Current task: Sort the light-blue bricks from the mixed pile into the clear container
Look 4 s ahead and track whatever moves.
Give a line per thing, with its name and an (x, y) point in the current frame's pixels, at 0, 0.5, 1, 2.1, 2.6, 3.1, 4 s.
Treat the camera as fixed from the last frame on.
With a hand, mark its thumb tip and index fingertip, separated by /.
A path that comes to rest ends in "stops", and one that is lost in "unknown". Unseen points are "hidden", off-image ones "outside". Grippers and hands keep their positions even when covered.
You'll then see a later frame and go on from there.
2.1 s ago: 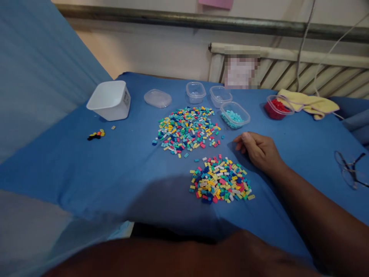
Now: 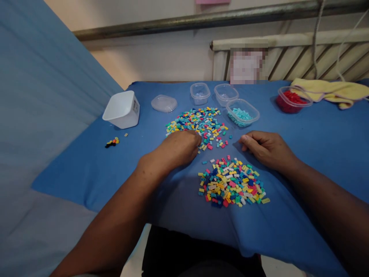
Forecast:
small light-blue brick: hidden (217, 120) hidden (240, 96) hidden hidden hidden
left hand: (194, 146)/(194, 149) (217, 125)/(219, 125) (223, 128)/(226, 129) (233, 102)/(240, 96) (207, 139)/(209, 142) (214, 129)/(218, 129) (218, 130)/(220, 132)

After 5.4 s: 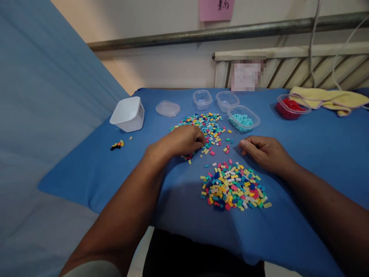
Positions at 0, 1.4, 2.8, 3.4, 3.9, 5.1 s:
left hand: (198, 145)/(202, 148) (206, 140)/(207, 144) (210, 133)/(212, 135) (218, 124)/(223, 124) (217, 128)/(221, 130) (222, 135)/(224, 137)

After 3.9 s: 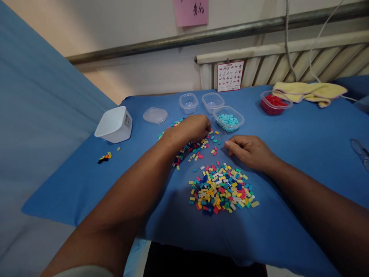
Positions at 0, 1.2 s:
left hand: (205, 132)/(209, 133) (210, 138)/(212, 140)

